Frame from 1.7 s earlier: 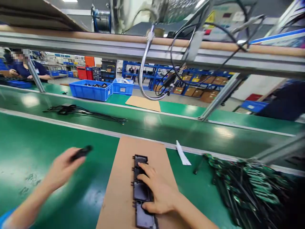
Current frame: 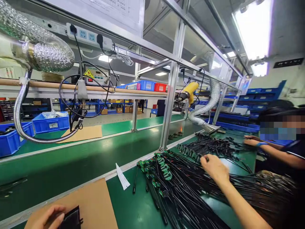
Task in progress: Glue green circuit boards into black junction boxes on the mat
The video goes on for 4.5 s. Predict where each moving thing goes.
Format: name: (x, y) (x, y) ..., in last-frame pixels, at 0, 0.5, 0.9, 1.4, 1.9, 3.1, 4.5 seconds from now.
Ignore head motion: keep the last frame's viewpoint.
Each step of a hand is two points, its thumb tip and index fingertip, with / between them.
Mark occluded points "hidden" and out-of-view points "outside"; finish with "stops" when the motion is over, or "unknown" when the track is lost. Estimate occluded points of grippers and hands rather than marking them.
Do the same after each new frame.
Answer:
bundle of black cables with green circuit boards: (203, 158) (151, 179) (115, 190) (92, 184) (64, 184) (128, 136) (12, 134)
right hand: (201, 152)/(203, 153) (131, 226)/(134, 207) outside/(219, 223) outside/(123, 201) (158, 195)/(148, 181) (139, 117)/(149, 112) (16, 73)/(65, 83)

